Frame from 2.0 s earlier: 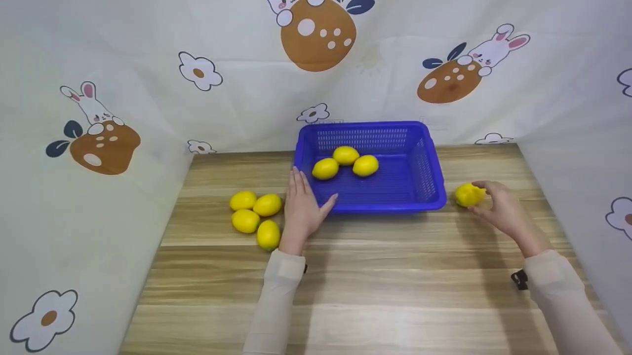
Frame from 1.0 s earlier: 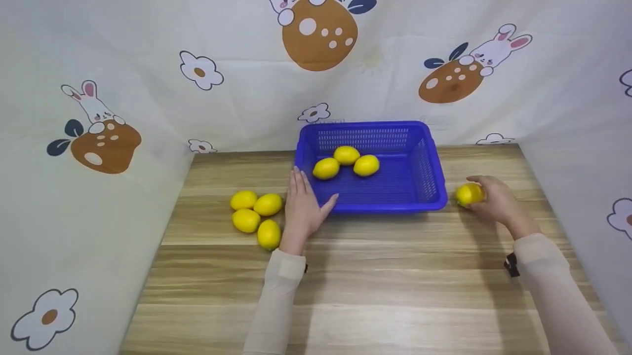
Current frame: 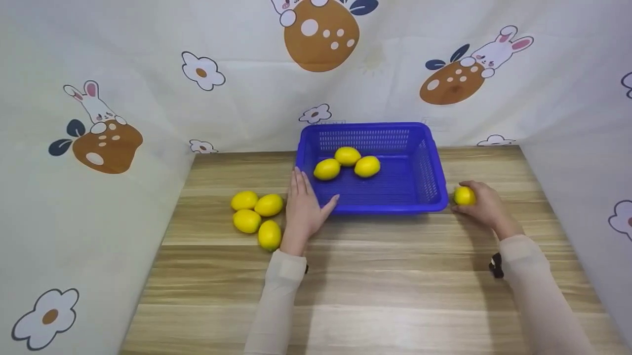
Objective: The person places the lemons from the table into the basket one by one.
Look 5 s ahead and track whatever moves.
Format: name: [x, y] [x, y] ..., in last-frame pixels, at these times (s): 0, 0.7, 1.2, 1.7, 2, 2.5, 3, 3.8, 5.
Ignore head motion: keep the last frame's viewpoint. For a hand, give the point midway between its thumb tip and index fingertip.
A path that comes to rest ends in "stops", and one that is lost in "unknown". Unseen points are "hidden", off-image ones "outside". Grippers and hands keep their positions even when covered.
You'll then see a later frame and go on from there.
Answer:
yellow lemon: [465, 196] [466, 198] [466, 197] [471, 196] [475, 191] [479, 182] [476, 172] [465, 159] [449, 156]
right hand: [453, 198] [455, 200] [457, 200] [461, 199] [466, 194] [468, 184] [465, 173] [454, 163] [438, 160]

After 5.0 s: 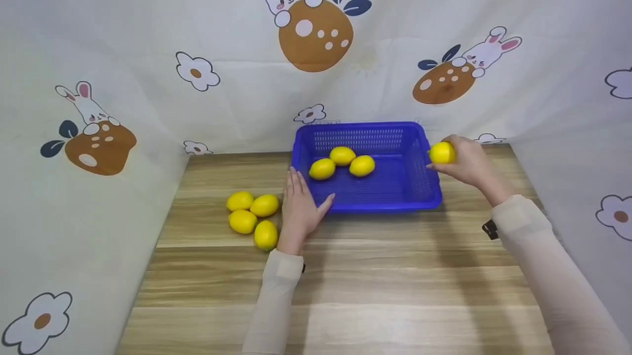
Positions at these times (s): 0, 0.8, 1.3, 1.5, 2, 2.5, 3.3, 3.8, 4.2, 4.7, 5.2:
yellow lemon: [442, 153] [426, 150] [417, 149] [413, 149] [405, 150] [369, 183] stops
right hand: [431, 158] [416, 154] [407, 154] [404, 154] [398, 155] [398, 154] [403, 162] [407, 164] [409, 170] [405, 178] [407, 180]

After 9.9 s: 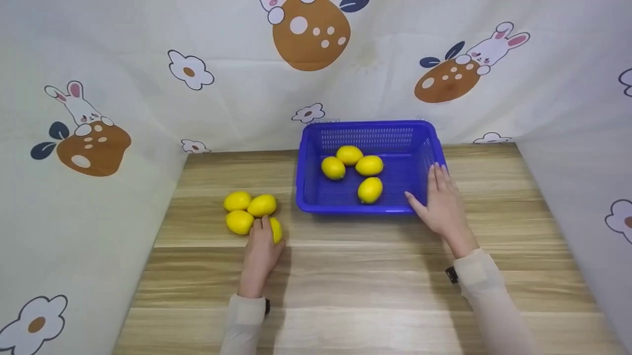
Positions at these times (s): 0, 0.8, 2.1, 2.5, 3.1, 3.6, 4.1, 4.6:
yellow lemon: [272, 231] [275, 226] [283, 209] [287, 199] [295, 185] [305, 175] [312, 167] [322, 163]
left hand: [270, 232] [273, 229] [282, 210] [287, 200] [297, 185] [305, 174] [313, 168] [322, 165]

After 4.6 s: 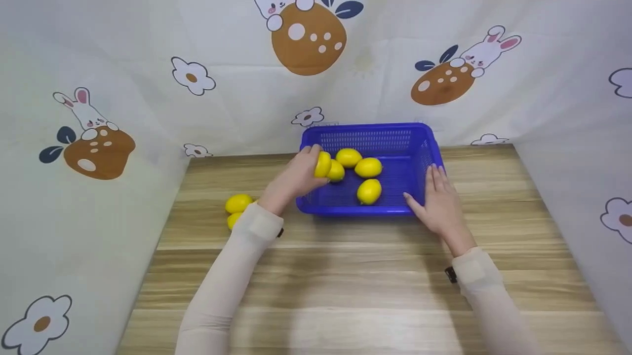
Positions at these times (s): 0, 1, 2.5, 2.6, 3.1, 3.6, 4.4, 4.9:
yellow lemon: [321, 165] [328, 193] stops
left hand: [321, 167] [325, 163] [303, 179] [302, 180] [298, 187] [287, 195] [267, 207] [258, 212]

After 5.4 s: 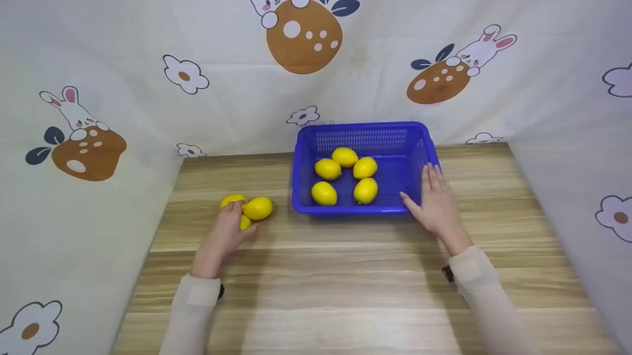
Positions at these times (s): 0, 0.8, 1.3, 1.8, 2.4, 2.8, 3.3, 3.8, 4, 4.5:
left hand: [247, 216] [239, 224] [242, 226] [245, 229] [244, 227] [245, 228] [243, 228] [242, 226] [244, 225] [250, 224]

